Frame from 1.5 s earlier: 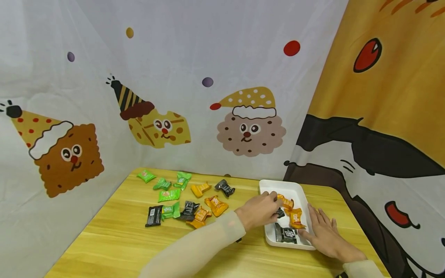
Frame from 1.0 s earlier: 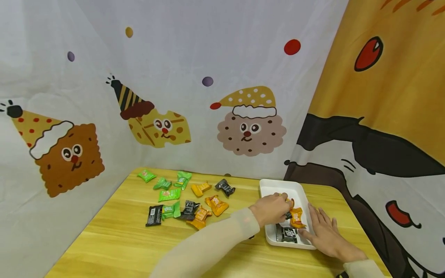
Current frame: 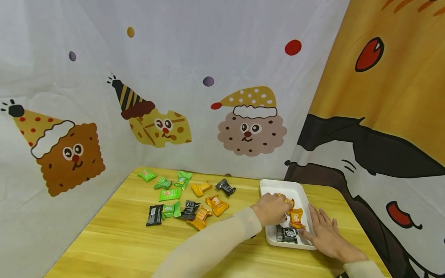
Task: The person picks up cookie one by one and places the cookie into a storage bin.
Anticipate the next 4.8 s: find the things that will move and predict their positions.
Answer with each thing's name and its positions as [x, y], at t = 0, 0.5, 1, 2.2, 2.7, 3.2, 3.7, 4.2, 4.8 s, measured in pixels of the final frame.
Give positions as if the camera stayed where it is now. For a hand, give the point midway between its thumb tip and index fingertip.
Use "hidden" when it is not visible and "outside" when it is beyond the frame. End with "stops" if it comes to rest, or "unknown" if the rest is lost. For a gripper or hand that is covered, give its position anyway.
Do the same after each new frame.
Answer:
black cookie packet: [225, 188] [225, 188] [225, 188] [225, 188] [232, 190] stops
left hand: [288, 214] [280, 207] [265, 199] [235, 190] stops

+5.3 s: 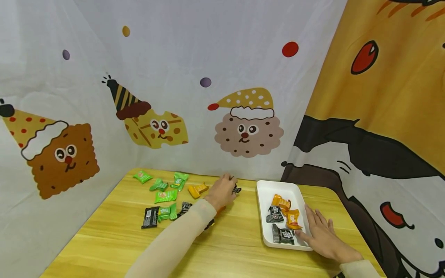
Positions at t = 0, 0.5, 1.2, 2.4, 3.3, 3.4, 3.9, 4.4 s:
black cookie packet: [236, 189] [244, 187] [256, 187] [273, 194] [272, 193] [271, 193] [267, 196] [267, 196]
left hand: [237, 188] [245, 186] [257, 187] [275, 194] [274, 193] [272, 193] [256, 194] [240, 197]

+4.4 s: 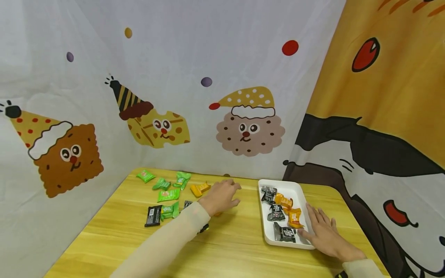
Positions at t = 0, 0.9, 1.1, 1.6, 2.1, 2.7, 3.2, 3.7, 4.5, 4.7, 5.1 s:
orange cookie packet: [214, 202] [214, 202] [214, 202] [221, 208] [224, 209] [225, 209] [223, 209] [221, 208] [226, 207] [228, 207] [234, 207]
left hand: [242, 195] [224, 207] [223, 208] [224, 209] [225, 210] [225, 210] [224, 210] [224, 209] [228, 208] [230, 209] [234, 208]

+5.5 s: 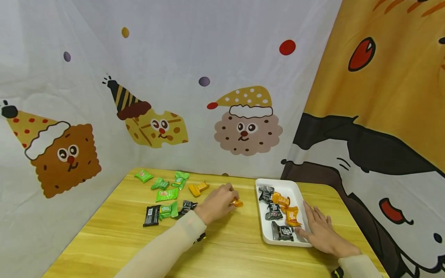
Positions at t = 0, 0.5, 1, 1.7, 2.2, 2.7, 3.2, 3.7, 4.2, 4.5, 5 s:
orange cookie packet: [238, 204] [244, 202] [250, 202] [262, 203] [271, 207] [281, 210] [289, 216] [287, 225] [287, 223] [286, 221] [286, 219]
left hand: [238, 205] [245, 203] [252, 203] [263, 205] [272, 208] [282, 213] [292, 217] [295, 218] [292, 215] [286, 214] [272, 208]

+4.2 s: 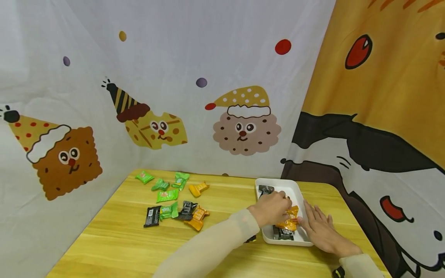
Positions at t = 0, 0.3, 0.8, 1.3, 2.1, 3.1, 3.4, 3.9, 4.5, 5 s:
left hand: [291, 215] [286, 213] [272, 207] [249, 199] [217, 188] [205, 185] [206, 187] [206, 190] stops

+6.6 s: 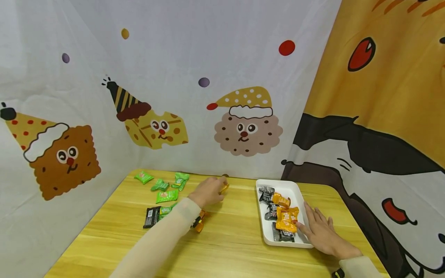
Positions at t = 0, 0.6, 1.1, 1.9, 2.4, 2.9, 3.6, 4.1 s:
orange cookie packet: [225, 188] [235, 188] [246, 187] [265, 191] [279, 193] [287, 193] [283, 191] [283, 191]
left hand: [226, 191] [237, 191] [247, 191] [267, 193] [281, 195] [288, 196] [279, 195] [263, 198]

